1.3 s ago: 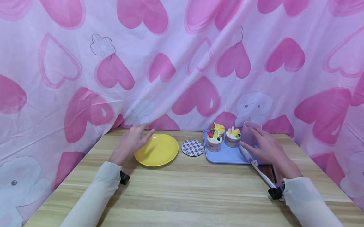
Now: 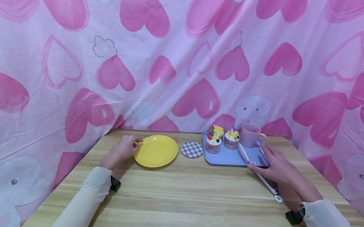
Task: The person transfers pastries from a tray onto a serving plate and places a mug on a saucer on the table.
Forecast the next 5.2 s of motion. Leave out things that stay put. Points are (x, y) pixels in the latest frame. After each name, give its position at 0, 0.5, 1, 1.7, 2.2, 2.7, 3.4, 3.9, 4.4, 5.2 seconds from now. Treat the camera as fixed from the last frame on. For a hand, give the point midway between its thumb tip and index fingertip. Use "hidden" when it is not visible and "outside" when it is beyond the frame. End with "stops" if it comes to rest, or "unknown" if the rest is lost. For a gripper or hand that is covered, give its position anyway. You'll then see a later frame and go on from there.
white-tipped serving tongs: (259, 170) (261, 170) (261, 170) (260, 164) (257, 162) (253, 156) (248, 153) (247, 152) (247, 151) (248, 146)
cupcake with yellow fruit and green leaf: (231, 139) (231, 139) (231, 139) (231, 139) (231, 139) (231, 139) (231, 139) (231, 139) (232, 137) (233, 132)
right hand: (257, 156) (262, 161) (262, 162) (263, 165) (259, 161) (255, 158) (251, 158) (250, 157) (251, 156) (251, 150)

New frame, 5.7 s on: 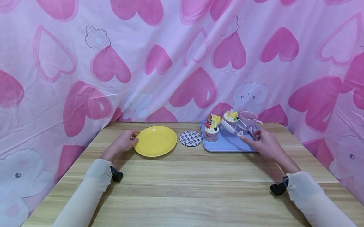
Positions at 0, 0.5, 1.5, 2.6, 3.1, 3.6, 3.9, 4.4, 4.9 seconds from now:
white-tipped serving tongs: (245, 133) (245, 130) (229, 126) (210, 130) (203, 134) (199, 135) (198, 136) (191, 134) (185, 136)
cupcake with yellow fruit and green leaf: (230, 119) (231, 115) (216, 112) (196, 116) (191, 121) (188, 130) (186, 130) (181, 129) (175, 130)
right hand: (249, 137) (248, 133) (233, 129) (214, 133) (208, 137) (203, 140) (201, 139) (195, 138) (189, 139)

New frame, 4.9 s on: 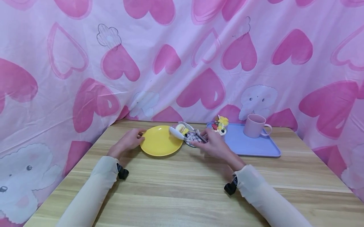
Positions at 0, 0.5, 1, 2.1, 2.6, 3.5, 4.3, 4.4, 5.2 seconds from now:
white-tipped serving tongs: (192, 136) (187, 134) (184, 132) (176, 131) (174, 133) (181, 135) (190, 135) (192, 135) (208, 139)
cupcake with yellow fruit and green leaf: (181, 131) (177, 130) (173, 129) (164, 130) stops
right hand: (196, 140) (191, 138) (187, 136) (178, 135) (176, 137) (183, 137) (193, 136) (194, 137) (211, 144)

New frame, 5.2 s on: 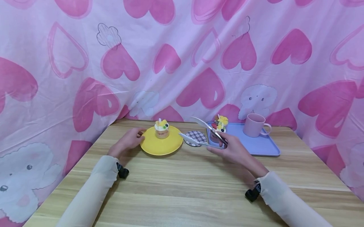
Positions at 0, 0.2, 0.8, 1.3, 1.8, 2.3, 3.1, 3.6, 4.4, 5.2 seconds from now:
white-tipped serving tongs: (208, 138) (212, 138) (227, 138) (234, 138) (237, 139) (239, 139) (242, 139) (240, 141) (238, 143) (237, 142)
right hand: (211, 143) (215, 144) (230, 142) (238, 143) (242, 143) (244, 144) (248, 145) (244, 147) stops

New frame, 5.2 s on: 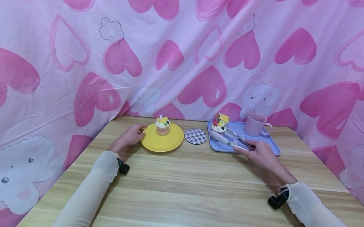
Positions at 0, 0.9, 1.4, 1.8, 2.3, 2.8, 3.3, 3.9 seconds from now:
white-tipped serving tongs: (238, 141) (228, 141) (215, 142) (205, 142) (200, 140) (195, 138) (192, 136) (188, 136)
cupcake with strawberry and blueberry: (218, 131) (208, 130) (195, 130) (185, 131) (181, 129) (177, 128) (174, 127) (171, 128)
right hand: (242, 146) (232, 146) (218, 145) (207, 145) (202, 144) (197, 141) (193, 140) (191, 139)

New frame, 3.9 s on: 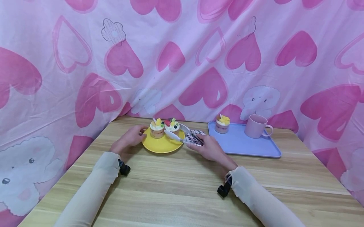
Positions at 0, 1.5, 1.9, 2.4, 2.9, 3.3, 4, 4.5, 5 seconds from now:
white-tipped serving tongs: (189, 137) (196, 140) (204, 141) (215, 135) (224, 131) (232, 128) (234, 134) stops
right hand: (192, 140) (200, 144) (207, 145) (218, 141) (226, 139) (234, 134) (237, 138) stops

